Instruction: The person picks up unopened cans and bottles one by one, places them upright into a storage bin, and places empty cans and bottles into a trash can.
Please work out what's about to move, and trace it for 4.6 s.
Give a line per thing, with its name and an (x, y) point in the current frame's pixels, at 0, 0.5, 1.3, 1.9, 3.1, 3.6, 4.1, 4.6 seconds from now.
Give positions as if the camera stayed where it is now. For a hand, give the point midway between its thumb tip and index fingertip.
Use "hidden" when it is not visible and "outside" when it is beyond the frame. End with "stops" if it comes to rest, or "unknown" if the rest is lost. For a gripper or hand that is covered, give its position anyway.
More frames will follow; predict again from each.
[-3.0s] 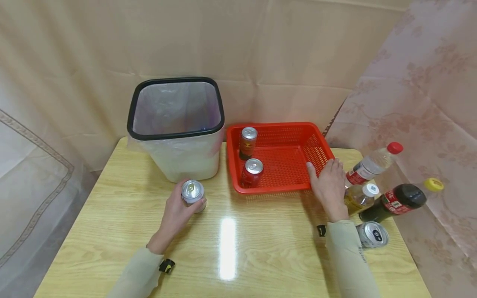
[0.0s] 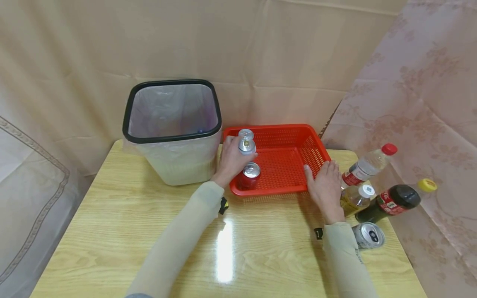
tall silver can: (365, 237) (365, 237) (365, 237) (365, 237) (365, 237) (365, 237) (365, 237) (355, 238)
left hand: (251, 146) (249, 150) (249, 152) (248, 168) unknown

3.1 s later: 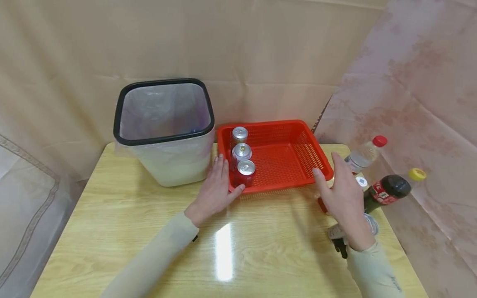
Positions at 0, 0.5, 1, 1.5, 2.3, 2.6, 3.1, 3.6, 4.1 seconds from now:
tall silver can: (352, 229) (352, 229) (352, 229) (349, 229) (338, 226) (328, 215) (308, 185) (289, 153) (275, 130)
right hand: (325, 160) (365, 179) (362, 203) (350, 216) (340, 213) (332, 202) (317, 170) (297, 136) (280, 113)

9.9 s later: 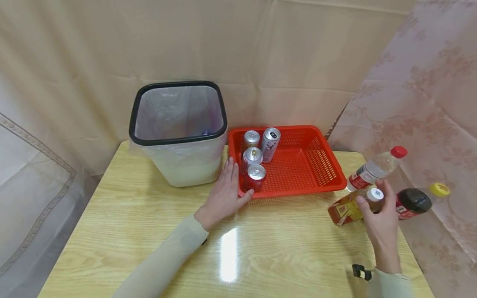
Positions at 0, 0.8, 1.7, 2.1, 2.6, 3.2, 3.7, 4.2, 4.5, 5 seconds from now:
iced tea bottle with white cap: (353, 205) (355, 206) (362, 206) (369, 204) (365, 196) (339, 174) (309, 153) (289, 151) (282, 152) (279, 154)
right hand: (370, 187) (363, 193) (371, 191) (379, 188) (373, 178) (346, 157) (313, 139) (291, 138) (284, 142) (278, 144)

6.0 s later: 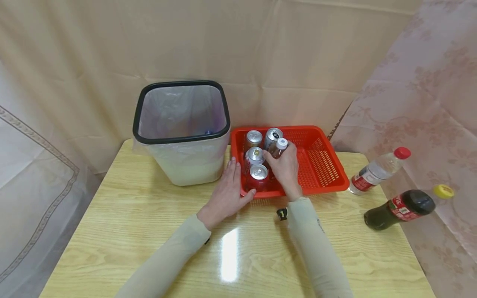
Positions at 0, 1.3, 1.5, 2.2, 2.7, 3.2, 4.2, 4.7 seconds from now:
right hand: (275, 147) (333, 153) (347, 156) (405, 165) (459, 179) (455, 188) (420, 192) (424, 192)

